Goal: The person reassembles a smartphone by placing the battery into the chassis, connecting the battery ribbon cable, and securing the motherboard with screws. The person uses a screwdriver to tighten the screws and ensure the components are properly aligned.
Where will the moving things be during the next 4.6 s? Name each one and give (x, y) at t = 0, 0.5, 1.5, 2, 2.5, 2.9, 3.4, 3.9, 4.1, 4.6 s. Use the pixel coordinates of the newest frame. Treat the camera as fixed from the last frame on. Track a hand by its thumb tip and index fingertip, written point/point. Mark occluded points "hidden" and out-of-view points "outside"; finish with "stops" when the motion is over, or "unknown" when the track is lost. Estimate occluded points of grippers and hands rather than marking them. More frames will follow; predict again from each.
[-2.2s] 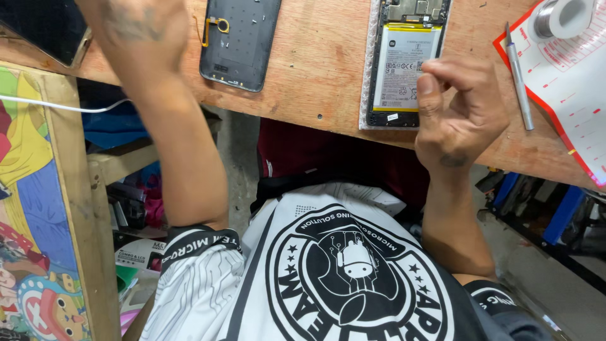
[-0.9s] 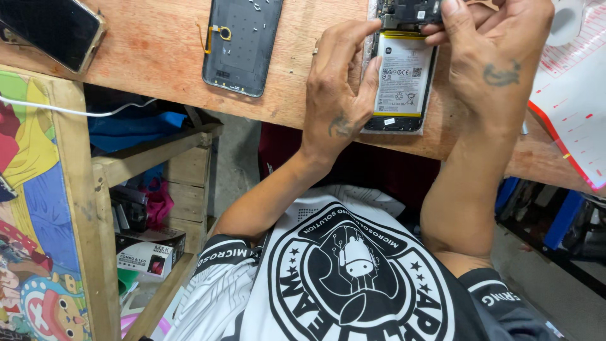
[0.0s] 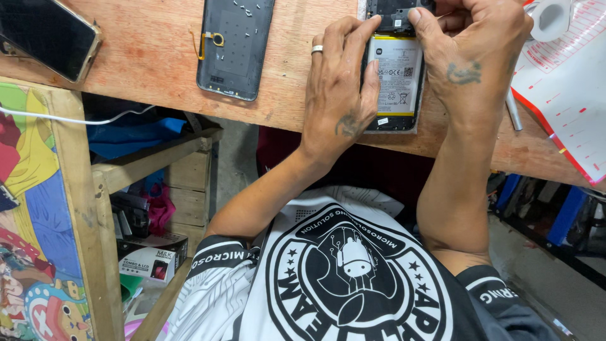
black plastic motherboard cover: (400, 14) (402, 2) (372, 36) (352, 61) (338, 82) (314, 104) (296, 114) (284, 115) (282, 116) (270, 121)
open smartphone chassis with battery: (396, 64) (396, 64) (396, 64) (396, 64) (335, 115) (311, 133) (295, 141) (282, 142) (281, 142) (268, 147)
left hand: (371, 64)/(373, 17) (376, 50)/outside (347, 49)/(347, 22) (331, 73)/(333, 51) (319, 72)/(323, 86) (302, 94)/(305, 103) (280, 102)/(288, 115) (270, 107)/(277, 115) (269, 108)/(277, 114) (255, 110)/(262, 120)
right hand: (418, 15)/(428, 6) (424, 4)/outside (396, 28)/(405, 32) (363, 61)/(383, 57) (346, 83)/(361, 79) (323, 108)/(333, 106) (305, 108)/(316, 122) (295, 108)/(306, 121) (293, 107)/(304, 121) (278, 110)/(289, 120)

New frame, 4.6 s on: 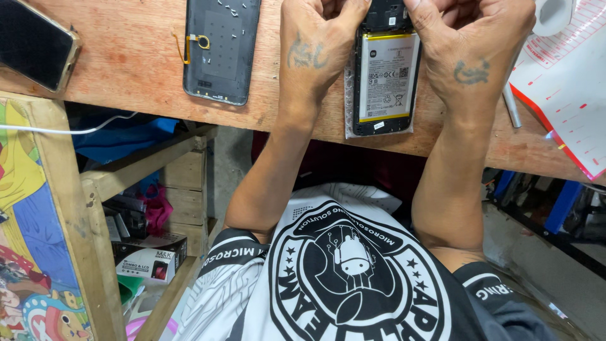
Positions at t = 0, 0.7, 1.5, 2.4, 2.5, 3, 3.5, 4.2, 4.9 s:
black plastic motherboard cover: (388, 13) (362, 20) (410, 27) (320, 32) (317, 31) (310, 33) (298, 35) (307, 22) (306, 8)
open smartphone chassis with battery: (386, 64) (358, 73) (332, 82) (310, 87) (306, 87) (307, 88) (297, 91) (299, 76) (297, 64)
left hand: outside/(371, 14) outside/(341, 22) outside/(306, 48) (271, 4)/(294, 43) (266, 6)/(292, 38) (284, 21)/(296, 29) (276, 21)/(283, 33) (272, 13)/(281, 17) outside/(288, 1)
right hand: outside/(427, 8) (379, 25)/(401, 17) (465, 23)/(465, 39) (341, 5)/(352, 26) (340, 4)/(353, 28) (336, 9)/(353, 37) (309, 0)/(328, 35) outside/(348, 4) (340, 2)/outside

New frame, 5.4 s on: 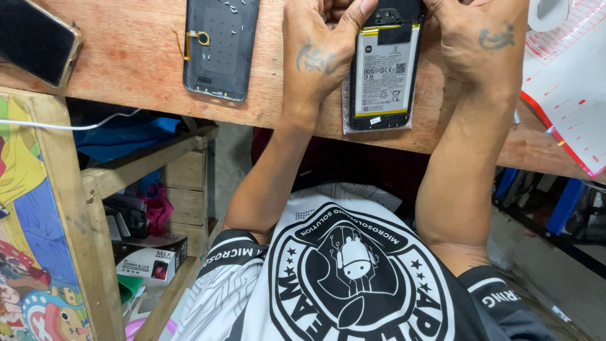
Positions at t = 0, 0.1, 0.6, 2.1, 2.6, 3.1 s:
black plastic motherboard cover: (395, 10) (396, 6) outside (303, 39) (296, 41) (305, 33)
open smartphone chassis with battery: (385, 59) (385, 56) (385, 43) (307, 72) stops
left hand: outside/(374, 5) outside outside unknown
right hand: outside outside outside (326, 21)/(331, 27) (323, 27)/(325, 27) (332, 17)/(335, 15)

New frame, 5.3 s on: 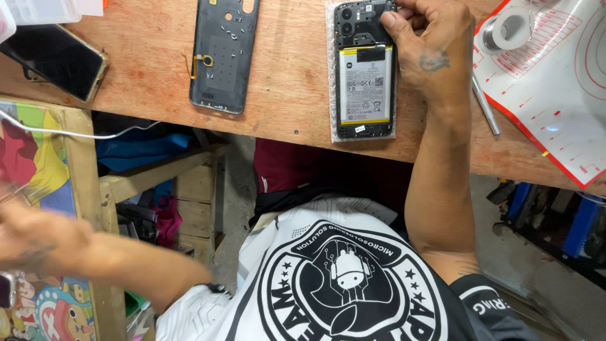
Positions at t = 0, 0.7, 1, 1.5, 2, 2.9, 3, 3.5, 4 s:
black plastic motherboard cover: (365, 25) outside stops
dark grey phone back cover: (223, 55) (223, 55) (259, 19) (274, 9) (266, 8) (261, 13) stops
right hand: (390, 18)/outside outside outside outside outside outside outside outside outside

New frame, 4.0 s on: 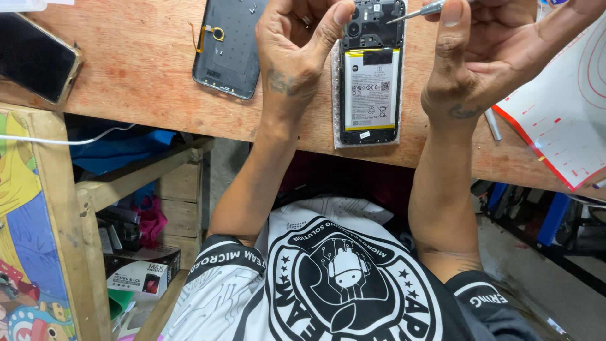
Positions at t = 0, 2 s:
black plastic motherboard cover: (373, 25) (365, 47)
silver precision screwdriver: (431, 9) (382, 90)
left hand: (353, 13)/(348, 9) (371, 86)/(349, 23)
right hand: (453, 6)/outside (376, 70)/(386, 36)

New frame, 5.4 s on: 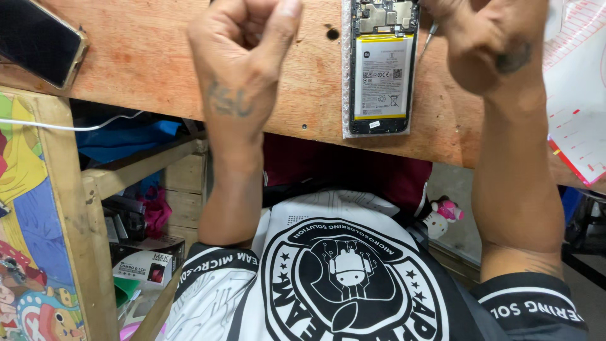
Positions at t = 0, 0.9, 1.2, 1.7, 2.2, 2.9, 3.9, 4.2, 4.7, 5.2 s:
fingerprint sensor with orange flex cable: (317, 30) (378, 33) (392, 46) (396, 30) (382, 21) (358, 41) (354, 42) (350, 42) (358, 22) (362, 14)
left hand: outside/(295, 19) (379, 36)/(375, 27) (380, 33)/(375, 36) (373, 32)/(372, 46) (372, 34)/(367, 50) (328, 54)/(329, 31) (318, 70)/(341, 24) (318, 62)/(337, 25) (312, 56)/(328, 16) (321, 53)/(345, 10)

